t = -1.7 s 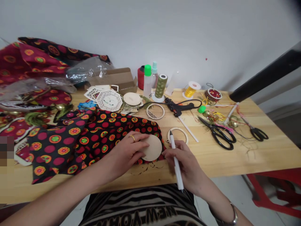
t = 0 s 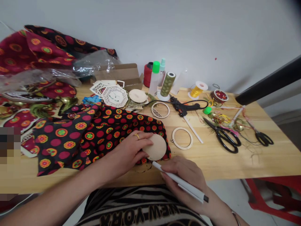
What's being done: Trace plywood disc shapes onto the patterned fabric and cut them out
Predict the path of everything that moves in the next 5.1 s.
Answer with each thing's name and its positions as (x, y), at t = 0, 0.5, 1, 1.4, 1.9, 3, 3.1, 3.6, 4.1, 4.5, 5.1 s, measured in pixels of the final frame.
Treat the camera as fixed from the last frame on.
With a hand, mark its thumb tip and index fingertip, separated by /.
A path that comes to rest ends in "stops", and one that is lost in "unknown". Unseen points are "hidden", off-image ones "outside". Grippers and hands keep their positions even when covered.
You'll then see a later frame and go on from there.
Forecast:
white marker pen: (180, 182) (173, 184) (174, 187) (175, 189) (180, 188) (192, 163) (193, 160) (195, 149) (188, 142) (180, 132) (178, 130)
right hand: (166, 177)/(162, 172) (159, 175)/(155, 174) unknown

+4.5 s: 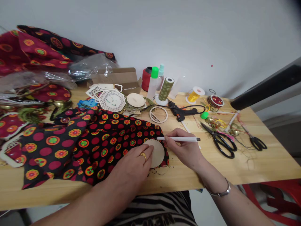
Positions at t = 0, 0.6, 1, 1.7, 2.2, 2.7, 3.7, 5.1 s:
white marker pen: (179, 139) (177, 137) (177, 136) (178, 137) (183, 142) (190, 152) (195, 175) (188, 140)
right hand: (165, 137)/(166, 142) (165, 136)/(166, 140) (166, 136)/(168, 140) (165, 137)/(168, 141) (171, 141)/(172, 146) (175, 149)/(178, 155) (177, 168)/(178, 176) (176, 143)/(179, 146)

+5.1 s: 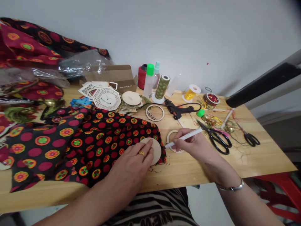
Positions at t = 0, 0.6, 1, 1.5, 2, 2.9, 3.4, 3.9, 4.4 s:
white marker pen: (184, 137) (163, 130) (143, 138) (126, 148) (119, 152) (117, 147) (126, 131) (122, 144) (131, 131)
round plywood disc: (150, 151) (149, 151) (148, 158) hidden hidden hidden (151, 154) (151, 158) (150, 154)
left hand: (141, 162)/(152, 149) (158, 173)/(153, 170) (169, 186)/(160, 164) (171, 188)/(165, 161) (171, 190)/(164, 172) (169, 191)/(163, 175) (168, 189)/(164, 175) (169, 193)/(161, 176) (168, 193)/(162, 175)
right hand: (172, 141)/(176, 144) (149, 136)/(152, 137) (138, 148)/(140, 151) (132, 162)/(140, 159) (128, 164)/(136, 165) (125, 160)/(134, 160) (130, 148)/(137, 144) (130, 157)/(138, 152) (133, 146)/(140, 143)

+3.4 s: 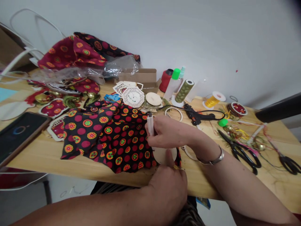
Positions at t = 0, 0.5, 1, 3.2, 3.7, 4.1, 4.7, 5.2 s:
white marker pen: (150, 126) (146, 137) (154, 127) (155, 123) (161, 122) (164, 120) (169, 121) (164, 123)
right hand: (152, 142)/(160, 140) (151, 151)/(160, 147) (154, 141)/(161, 139) (155, 132)/(162, 133) (159, 129)/(164, 130) (163, 128)/(166, 129) (166, 129)/(167, 131) (162, 130)/(164, 133)

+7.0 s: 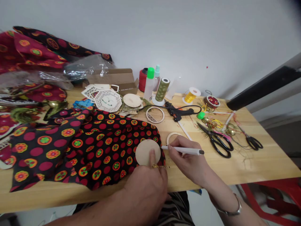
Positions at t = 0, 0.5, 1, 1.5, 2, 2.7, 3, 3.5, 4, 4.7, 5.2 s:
white marker pen: (182, 150) (186, 183) (194, 165) (177, 171) (170, 184) (189, 179) (186, 172) (185, 167) (186, 147) (184, 171) (186, 149)
left hand: (164, 192)/(158, 175) (155, 192)/(161, 181) (144, 164)/(148, 162) (137, 158)/(145, 155) (145, 157)/(145, 159) unknown
right hand: (169, 148)/(173, 154) (172, 173)/(172, 178) (177, 161)/(180, 170) (164, 169)/(166, 177) (157, 176)/(157, 183) (171, 172)/(173, 180) (171, 168)/(173, 174) (171, 166)/(173, 172) (173, 149)/(177, 153) (170, 167)/(173, 175) (174, 151)/(178, 157)

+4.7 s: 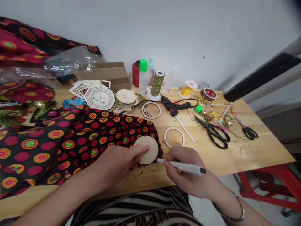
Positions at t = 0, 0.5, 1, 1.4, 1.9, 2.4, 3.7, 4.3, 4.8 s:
white marker pen: (182, 166) (183, 143) (202, 134) (197, 135) stops
round plywood disc: (146, 150) (145, 150) (145, 149) (145, 151) (145, 151) (174, 133) hidden hidden hidden
black fabric with colorful circles: (78, 143) (78, 143) (78, 143) (78, 143) (78, 143) (78, 143) (83, 146) (86, 127) (92, 126)
right hand: (167, 163)/(171, 170) (171, 146)/(175, 152) (205, 135)/(194, 128) (167, 148)/(162, 137) (144, 167)/(140, 139) (171, 141)/(177, 117) (139, 125)/(139, 129) (149, 87)/(147, 97) (144, 89)/(142, 94)

